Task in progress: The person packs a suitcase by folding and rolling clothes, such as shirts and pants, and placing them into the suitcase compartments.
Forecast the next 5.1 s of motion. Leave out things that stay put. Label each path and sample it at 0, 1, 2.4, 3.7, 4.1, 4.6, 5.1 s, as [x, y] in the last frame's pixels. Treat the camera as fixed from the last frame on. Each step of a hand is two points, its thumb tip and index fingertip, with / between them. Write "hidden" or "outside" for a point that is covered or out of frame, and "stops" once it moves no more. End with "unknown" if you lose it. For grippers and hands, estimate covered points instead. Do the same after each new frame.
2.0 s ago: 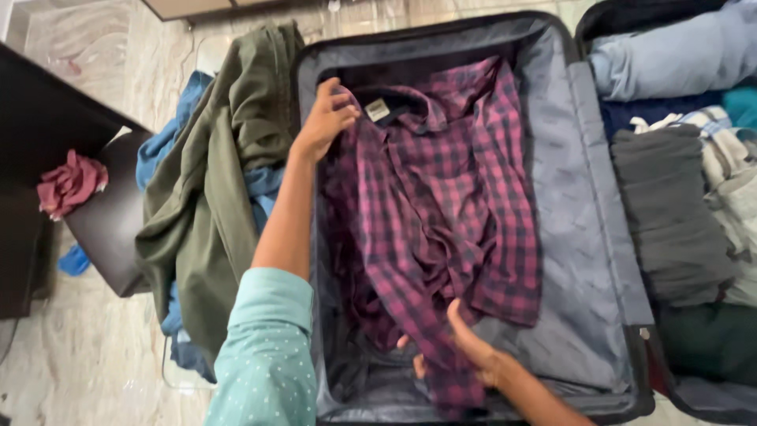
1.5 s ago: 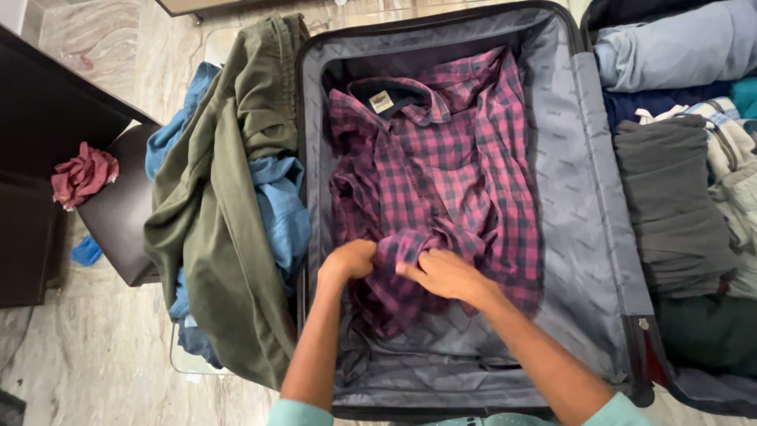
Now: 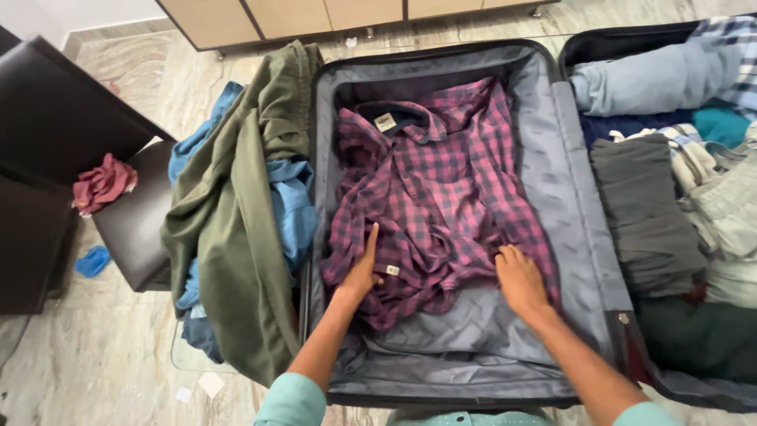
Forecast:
pink and navy plaid shirt: [432, 204] [427, 209] [452, 224] [457, 232] [452, 237] stops
left hand: [377, 281]/[374, 229] [387, 238]/[381, 229] [387, 261]/[367, 254] [375, 283]/[374, 267] [365, 363]/[377, 338] [382, 207]/[359, 194] [374, 152]/[365, 144]
right hand: [498, 276]/[499, 256] [503, 254]/[525, 225] [568, 277]/[583, 263] [592, 248]/[593, 238] [597, 300]/[587, 285] [501, 209]/[502, 203] [484, 130]/[482, 91]

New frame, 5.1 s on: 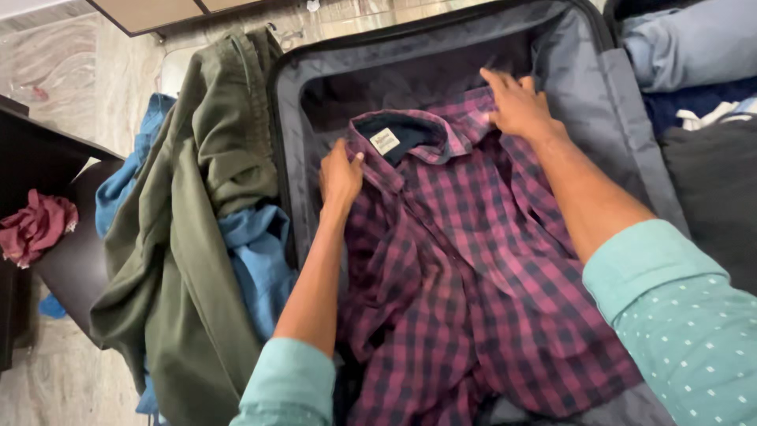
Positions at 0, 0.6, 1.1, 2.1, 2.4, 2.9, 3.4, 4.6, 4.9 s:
pink and navy plaid shirt: [461, 248] [427, 173] [449, 188] [439, 194] [440, 194] [447, 199] [448, 193] [440, 201] [438, 197]
left hand: [362, 155]/[351, 144] [320, 70]/[303, 40] [352, 137]/[359, 126] [328, 116]/[331, 106] [328, 111]/[329, 100] [363, 121]/[357, 109] [354, 117]/[351, 110] [402, 292]/[396, 273] [454, 226]/[444, 219]
right hand: [490, 118]/[487, 70] [504, 51]/[520, 20] [335, 300]/[344, 255] [362, 301]/[360, 290] [378, 322]/[363, 329] [446, 324]/[429, 328] [391, 349]/[398, 338] [479, 274]/[482, 268] [516, 244]/[529, 229]

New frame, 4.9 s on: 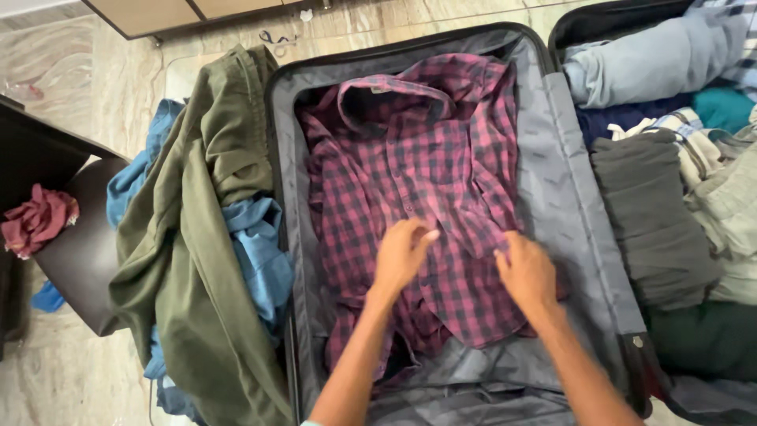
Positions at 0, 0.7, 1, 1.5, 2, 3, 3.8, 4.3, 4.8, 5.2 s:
pink and navy plaid shirt: [420, 207] [418, 206] [417, 203] [424, 207] [421, 200] [427, 185] [415, 193] [413, 192] [414, 198] [416, 200]
left hand: [436, 235]/[427, 229] [482, 253]/[473, 228] [490, 229]/[483, 220] [529, 248]/[533, 238] [452, 173]/[447, 174] [458, 75]/[454, 54] [509, 279]/[506, 258] [460, 225]/[461, 217] [492, 269]/[496, 246] [479, 243]/[492, 236]
right hand: [496, 250]/[508, 235] [513, 245]/[529, 241] [560, 233]/[588, 222] [569, 219]/[588, 223] [475, 295]/[465, 252] [467, 314]/[470, 267] [515, 285]/[518, 269] [540, 289]/[538, 282] [532, 278]/[540, 254] [503, 285]/[528, 267]

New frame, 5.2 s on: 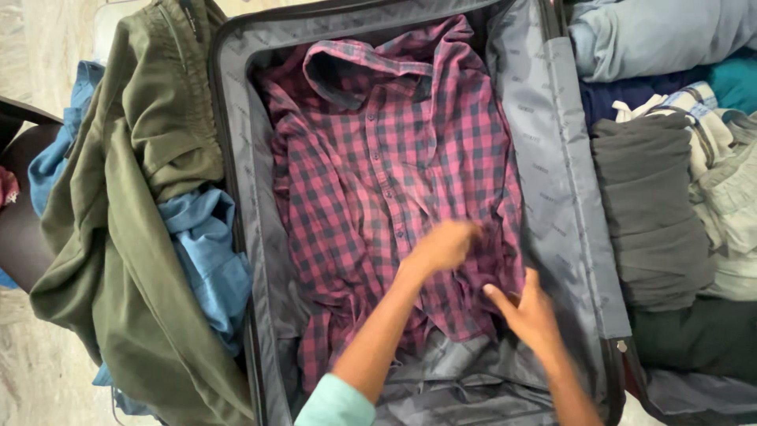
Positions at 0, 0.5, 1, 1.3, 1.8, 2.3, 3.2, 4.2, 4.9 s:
pink and navy plaid shirt: [396, 192] [385, 183] [381, 195] [376, 199] [377, 203] [385, 202] [416, 208] [413, 207] [413, 217]
left hand: [467, 242]/[481, 233] [485, 119]/[473, 59] [386, 125]/[384, 81] [368, 130]/[354, 102] [308, 146]/[280, 137] [313, 108]/[290, 87] [420, 208]/[411, 197] [431, 333]/[437, 316] [412, 323]/[425, 302]
right hand: [492, 290]/[520, 268] [475, 303]/[474, 273] [445, 326]/[424, 286] [413, 335]/[415, 297] [325, 373]/[319, 323] [399, 336]/[389, 327] [486, 304]/[497, 296] [465, 378]/[453, 324] [471, 341]/[461, 312]

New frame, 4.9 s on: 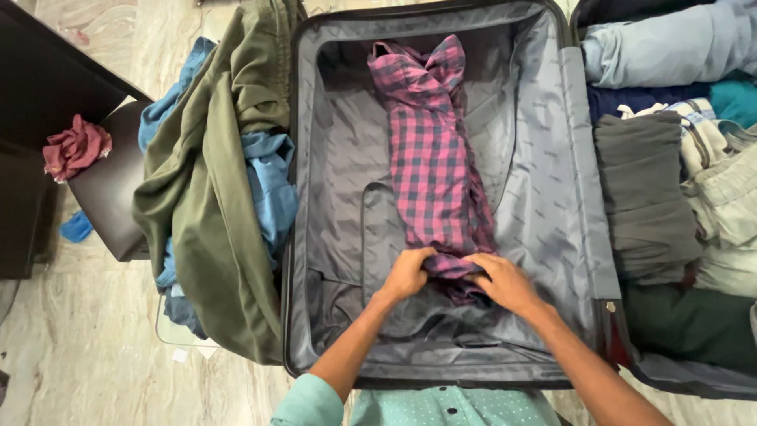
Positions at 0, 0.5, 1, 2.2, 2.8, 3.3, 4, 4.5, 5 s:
pink and navy plaid shirt: [433, 175] [432, 178] [434, 193] [438, 169] [437, 170] [440, 174] [441, 188] [450, 185] [446, 180]
left hand: [422, 272]/[435, 255] [443, 295]/[447, 262] [447, 280]/[442, 252] [444, 266]/[446, 221] [441, 260]/[442, 223] [435, 261]/[442, 231] [441, 216]/[422, 211] [467, 268]/[451, 220] [431, 248]/[438, 215]
right hand: [471, 283]/[465, 258] [472, 290]/[466, 267] [471, 266]/[471, 239] [462, 263]/[458, 228] [465, 255]/[456, 230] [468, 262]/[458, 239] [446, 225]/[451, 198] [455, 270]/[457, 209] [474, 255]/[456, 212]

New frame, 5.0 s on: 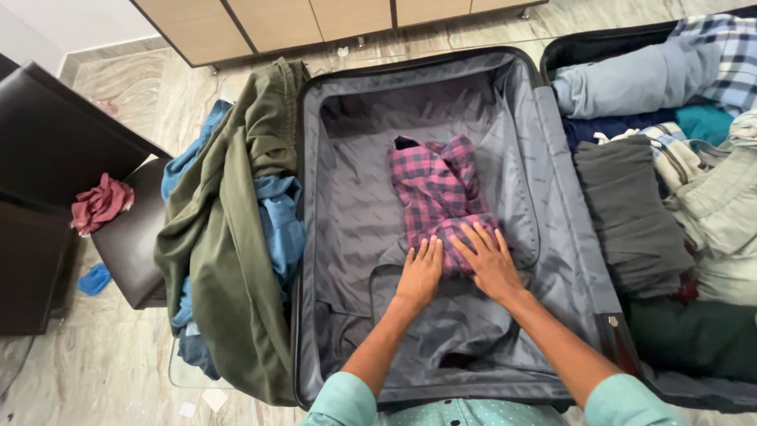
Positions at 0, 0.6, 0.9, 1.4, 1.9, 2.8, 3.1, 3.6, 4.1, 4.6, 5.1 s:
pink and navy plaid shirt: [442, 207] [446, 228] [448, 225] [452, 223] [448, 220] [426, 204] [418, 189] [435, 114] [462, 108] [453, 120] [453, 120]
left hand: [431, 273]/[436, 241] [436, 245]/[422, 225] [452, 288]/[435, 231] [432, 267]/[430, 230] [429, 228]/[389, 216] [434, 212]/[428, 211] [423, 197]/[411, 189] [432, 116]/[423, 122] [465, 111]/[448, 129] [445, 163]/[438, 163] [412, 284]/[422, 241]
right hand: [472, 277]/[452, 235] [453, 243]/[456, 220] [459, 256]/[462, 222] [465, 276]/[451, 234] [450, 218]/[454, 200] [448, 235]/[452, 193] [437, 219]/[433, 171] [459, 211]/[457, 182] [469, 217]/[476, 191] [461, 230]/[472, 208] [440, 263]/[444, 245]

